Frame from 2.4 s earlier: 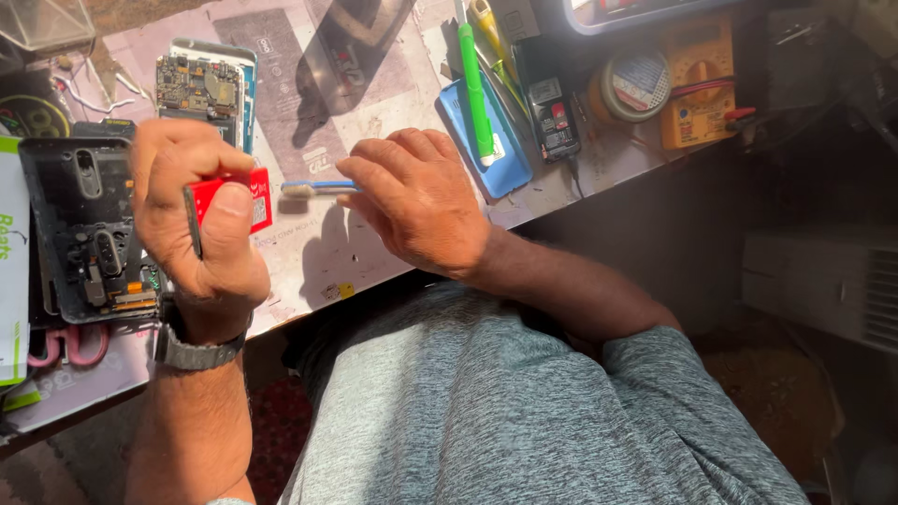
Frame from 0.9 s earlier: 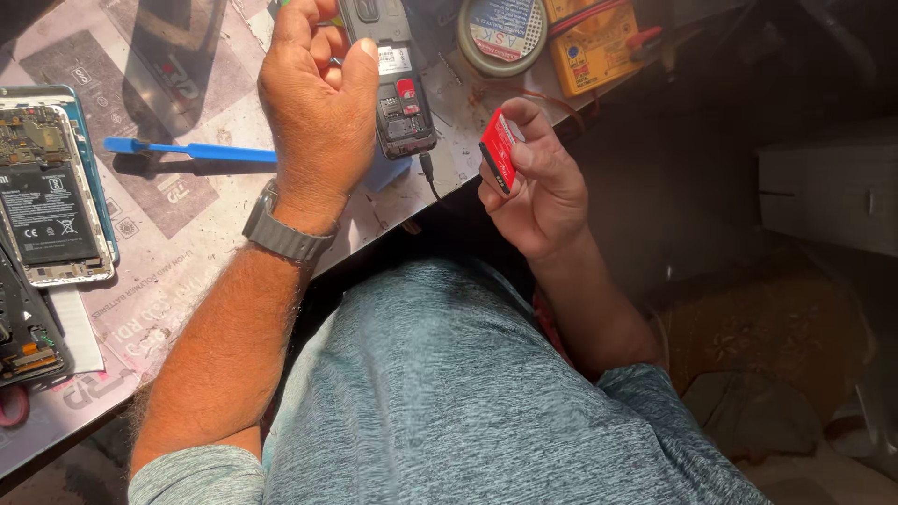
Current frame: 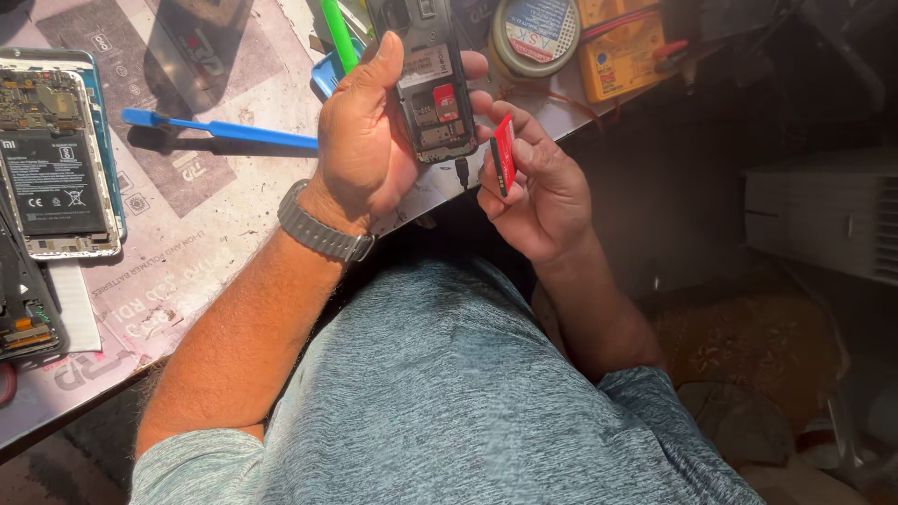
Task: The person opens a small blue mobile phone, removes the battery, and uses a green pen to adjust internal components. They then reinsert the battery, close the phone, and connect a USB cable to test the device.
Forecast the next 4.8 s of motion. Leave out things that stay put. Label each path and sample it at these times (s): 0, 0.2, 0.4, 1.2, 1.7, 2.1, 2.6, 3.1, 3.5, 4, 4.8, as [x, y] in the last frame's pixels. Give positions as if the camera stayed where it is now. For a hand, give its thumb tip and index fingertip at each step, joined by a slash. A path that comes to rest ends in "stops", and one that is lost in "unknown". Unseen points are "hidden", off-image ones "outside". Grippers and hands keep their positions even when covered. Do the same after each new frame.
red phone battery: [504, 154] [515, 153] [516, 149] [545, 143] [483, 146] [474, 137] [472, 137] [471, 135] [467, 134] [471, 119] [471, 119]
small black mobile phone: [429, 77] [428, 80] [427, 83] [434, 96] [377, 121] [341, 168] [352, 188] [329, 179] [325, 171] [325, 165] [246, 185]
black USB cable: [463, 175] [459, 174] [458, 176] [436, 191] [415, 200] [392, 221] [391, 224] [381, 229] [387, 226] [426, 207] hidden
left hand: [375, 37]/[443, 43] [381, 46]/[451, 24] [386, 50]/[450, 25] [379, 69]/[474, 60] [333, 130]/[407, 83] [313, 190]/[371, 131] [345, 237]/[372, 156] [289, 202]/[371, 153] [278, 184]/[353, 136] [288, 187]/[360, 135] [188, 183]/[289, 137]
right hand: [528, 141]/[499, 108] [540, 141]/[511, 103] [540, 139]/[516, 106] [561, 137]/[582, 90] [472, 133]/[487, 105] [459, 122]/[476, 100] [458, 125]/[475, 105] [456, 125]/[475, 104] [448, 120]/[467, 97] [415, 214]/[423, 198] [343, 122]/[339, 81]

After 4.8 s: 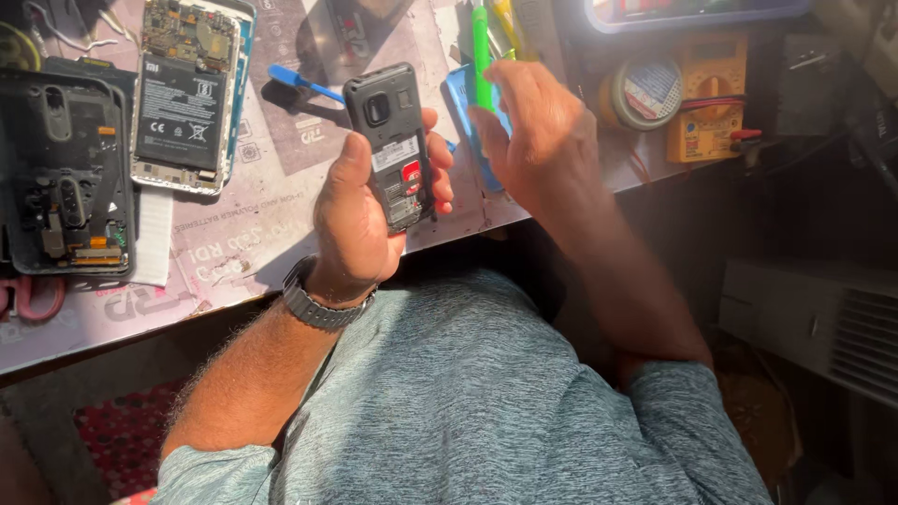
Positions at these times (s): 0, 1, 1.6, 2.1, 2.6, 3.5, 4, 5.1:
small black mobile phone: [390, 147] [341, 107] stops
green utility knife: [483, 63] [456, 210] [459, 182] [450, 190] [447, 184] [445, 186] [455, 187] [454, 188]
left hand: [342, 130]/[426, 114] [293, 85]/[381, 93] [296, 94]/[377, 94] [299, 95]/[382, 100] [298, 95]/[381, 129] stops
right hand: [472, 115]/[490, 77] [466, 208]/[457, 175] [434, 187]/[428, 166] [436, 188]/[416, 170] [422, 190]/[410, 166] [415, 192]/[407, 174] [420, 185]/[413, 167] [416, 186]/[412, 165]

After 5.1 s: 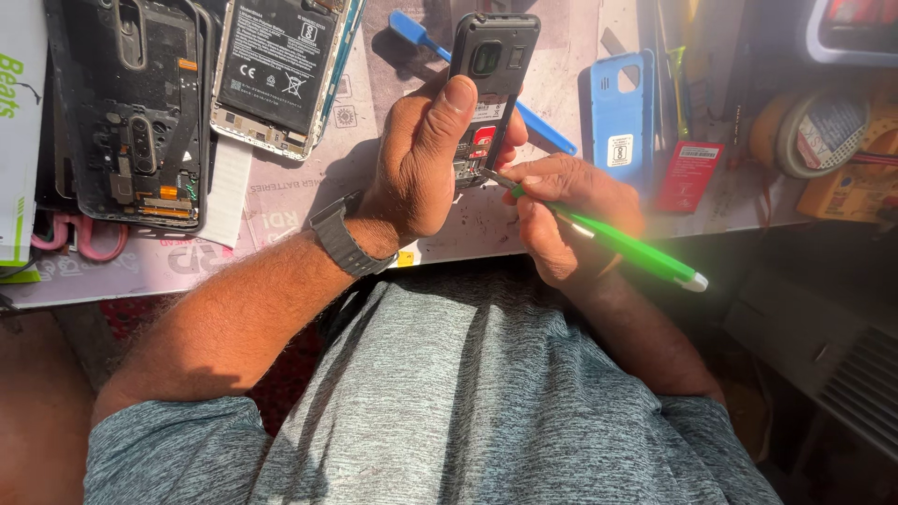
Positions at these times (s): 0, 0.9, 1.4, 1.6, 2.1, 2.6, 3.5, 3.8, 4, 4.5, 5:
small black mobile phone: [485, 102] [447, 158] [494, 90] [491, 99] [496, 97] [496, 95] [497, 101] stops
green utility knife: [599, 231] [553, 252] [602, 220] [598, 222] [611, 220] [605, 218] [601, 219] [601, 223] [605, 223] [596, 217] [602, 223]
left hand: [453, 83]/[513, 127] [418, 136]/[471, 142] [462, 78]/[514, 127] [465, 82]/[520, 127] stops
right hand: [523, 194]/[530, 173] [503, 229]/[501, 213] [536, 194]/[537, 177] [536, 194]/[539, 176] [534, 192]/[540, 175] [531, 192]/[539, 177] [542, 179]/[535, 169] [532, 196]/[536, 180] [530, 195]/[537, 179] [525, 195]/[536, 177] [534, 192]/[536, 178]

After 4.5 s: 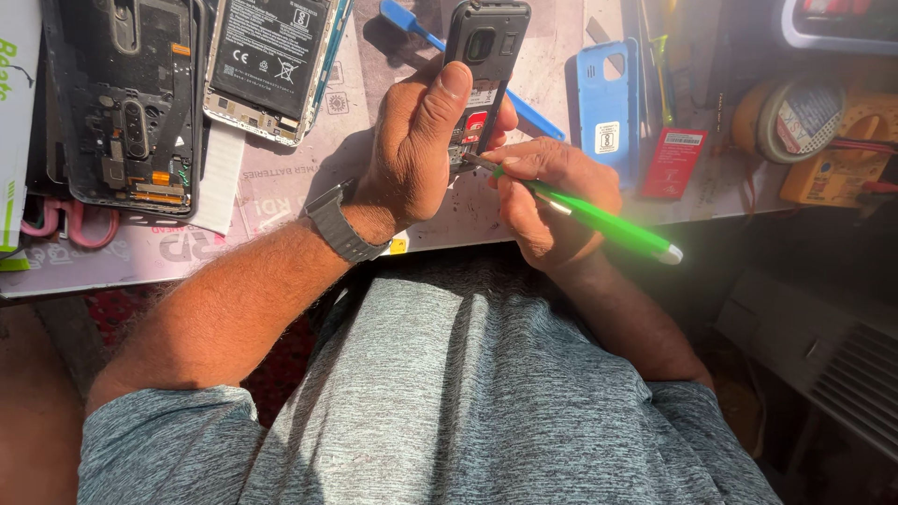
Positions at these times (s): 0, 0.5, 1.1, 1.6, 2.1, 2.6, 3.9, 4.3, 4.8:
red phone battery: [673, 163] [673, 163] [673, 163] [673, 163] [673, 163] [673, 163] [618, 153] [491, 155] [471, 157]
small black mobile phone: [480, 88] [478, 92] [474, 89] [474, 86] [469, 80] [452, 68] [487, 111] stops
green utility knife: [578, 209] [585, 214] [581, 213] [580, 216] [633, 221] [705, 143] [623, 57] stops
left hand: [450, 76]/[504, 118] [447, 75]/[505, 119] [444, 72]/[500, 117] [443, 68]/[499, 109] [452, 60]/[500, 72] [425, 34]/[484, 52] [459, 84]/[508, 104] [440, 71]/[514, 113] [448, 78]/[514, 114]
right hand: [509, 186]/[518, 168] [517, 183]/[518, 169] [513, 181]/[522, 167] [517, 184]/[516, 170] [566, 179]/[596, 147] [710, 130]/[714, 102] [650, 132]/[608, 95] [512, 153]/[554, 126] [484, 153]/[507, 122]

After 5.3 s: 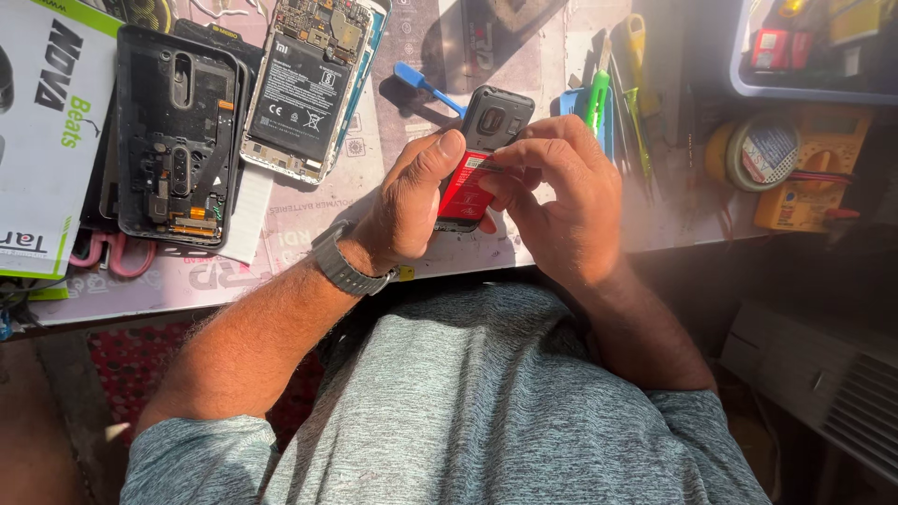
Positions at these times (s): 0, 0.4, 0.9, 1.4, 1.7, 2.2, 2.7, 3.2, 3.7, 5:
red phone battery: [466, 188] [470, 189] [473, 193] [475, 195] [475, 193] [473, 197] [466, 188] [468, 190] [464, 196] [470, 206]
small black mobile phone: [480, 156] [483, 158] [485, 159] [486, 160] [484, 158] [482, 160] [479, 158] [483, 156] [481, 155] [449, 230]
white and green Nova Beats notepad: [39, 137] [39, 137] [39, 137] [39, 137] [39, 137] [39, 137] [39, 137] [39, 137] [39, 137] [10, 185]
left hand: [448, 130]/[505, 162] [455, 146]/[506, 162] [470, 153]/[505, 157] [474, 154]/[508, 155] [472, 151]/[507, 153] [474, 149]/[500, 153] [453, 139]/[500, 162] [460, 145]/[500, 155] [468, 149]/[502, 153] outside
right hand: [485, 177]/[502, 154] [482, 177]/[512, 153] [482, 177]/[511, 159] [485, 175]/[508, 158] [485, 171]/[512, 153] [485, 172]/[501, 163] [484, 173]/[500, 158] [486, 175]/[501, 161] [484, 178]/[497, 158] [492, 184]/[534, 108]

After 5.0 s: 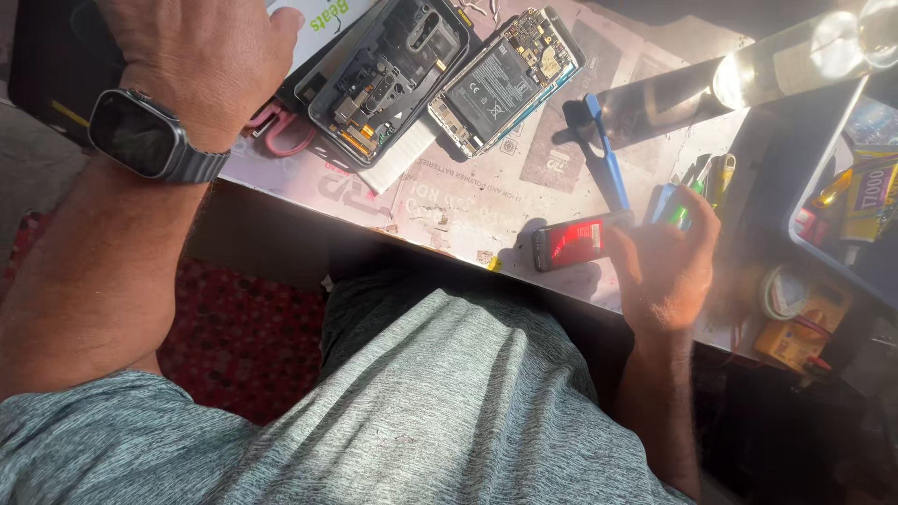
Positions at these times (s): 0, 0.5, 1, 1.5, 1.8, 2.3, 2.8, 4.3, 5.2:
white and green Nova Beats notepad: [288, 25] outside [602, 174] [602, 179] [616, 183] [637, 186] [613, 191] [611, 192] [608, 163]
left hand: [266, 3]/[248, 4] [256, 5]/outside [603, 127]/[623, 96] [684, 215]/[620, 179] [661, 180]/[648, 189] [629, 160]/[636, 173] [632, 173]/[617, 183] [659, 216]/[632, 200] [605, 283]/[662, 214]
right hand: [610, 231]/[684, 189] [600, 228]/[650, 191] [653, 217]/[630, 196] [609, 258]/[634, 194] [721, 246]/[674, 175] [678, 249]/[707, 239] [628, 284]/[651, 256] [625, 273]/[649, 283] [684, 291]/[683, 284]

